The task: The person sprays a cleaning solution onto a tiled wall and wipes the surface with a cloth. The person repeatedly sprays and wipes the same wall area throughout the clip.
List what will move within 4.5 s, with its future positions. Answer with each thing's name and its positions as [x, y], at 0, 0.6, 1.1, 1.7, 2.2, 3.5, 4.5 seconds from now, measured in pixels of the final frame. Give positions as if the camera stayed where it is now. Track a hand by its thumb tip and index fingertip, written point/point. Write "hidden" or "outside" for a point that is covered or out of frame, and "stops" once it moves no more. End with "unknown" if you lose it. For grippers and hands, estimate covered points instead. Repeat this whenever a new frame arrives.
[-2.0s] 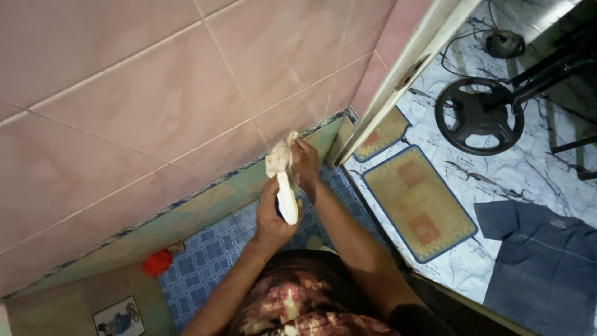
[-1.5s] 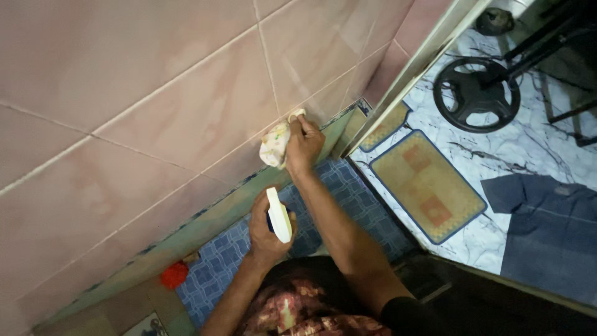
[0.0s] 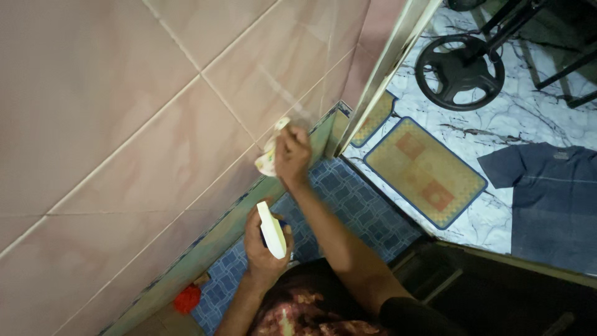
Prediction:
spray bottle with white trigger head: [272, 232] [275, 226] [276, 225] [274, 222] [271, 222] [276, 220] [286, 214]
white and yellow cloth: [271, 153] [269, 161] [290, 123] [296, 125] [292, 142] [294, 163] [295, 146]
left hand: [286, 225]/[266, 203] [289, 218]/[268, 199] [289, 218]/[269, 196] [287, 214]/[266, 195] [285, 213]/[263, 194] [289, 212]/[269, 191] [298, 211]/[283, 180]
right hand: [282, 132]/[284, 125] [278, 140]/[277, 131] [295, 114]/[297, 107] [304, 111]/[304, 107] [306, 120]/[305, 119] [308, 145]/[306, 147] [306, 123]/[304, 124]

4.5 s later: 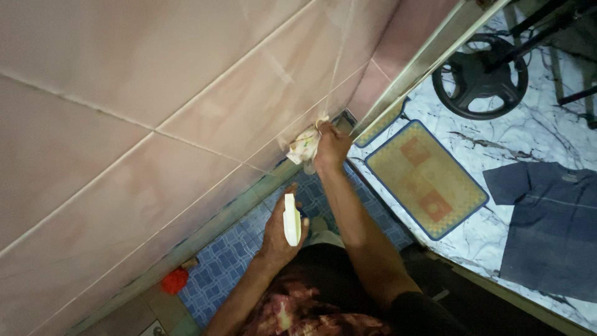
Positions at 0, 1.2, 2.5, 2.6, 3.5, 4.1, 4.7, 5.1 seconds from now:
spray bottle with white trigger head: [292, 222] [292, 220] [282, 223] [283, 222] [281, 225] [277, 235] [277, 237] [276, 241]
white and yellow cloth: [306, 145] [303, 147] [301, 146] [294, 137] [298, 152] [318, 144] [275, 176] [293, 159]
left hand: [305, 219]/[292, 185] [306, 214]/[290, 185] [297, 216]/[280, 189] [297, 218]/[281, 190] [296, 220]/[279, 191] [291, 229]/[273, 202] [292, 230]/[273, 202] [290, 235]/[271, 209]
right hand: [321, 122]/[319, 122] [320, 122]/[317, 120] [314, 124]/[312, 126] [310, 119]/[309, 121] [311, 143]/[310, 142] [327, 130]/[326, 130] [284, 162]/[283, 162] [302, 148]/[302, 149]

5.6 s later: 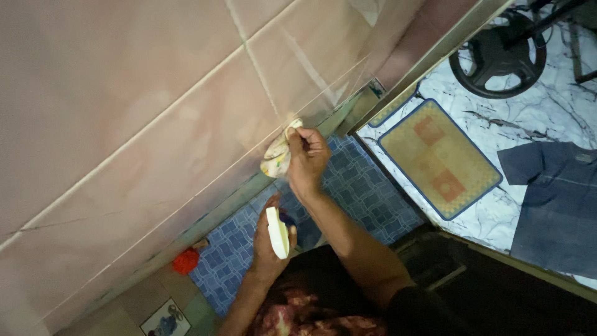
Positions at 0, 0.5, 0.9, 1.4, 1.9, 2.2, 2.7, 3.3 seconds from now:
spray bottle with white trigger head: [278, 234] [278, 235] [282, 232] [286, 224] [288, 223] [290, 222] [295, 220] [296, 215]
white and yellow cloth: [279, 154] [284, 163] [286, 155] [291, 157] [295, 148] [298, 151] [305, 145] [308, 134]
left hand: [293, 226]/[273, 198] [292, 224]/[275, 197] [296, 224]/[280, 198] [300, 218]/[284, 190] [302, 215]/[283, 189] [303, 215]/[286, 187] [309, 212]/[293, 182] [311, 212]/[294, 182]
right hand: [292, 134]/[292, 137] [295, 145]/[296, 146] [303, 134]/[302, 135] [303, 139]/[303, 139] [308, 132]/[308, 135] [311, 130]/[312, 131] [318, 126]/[320, 128] [324, 120]/[325, 121]

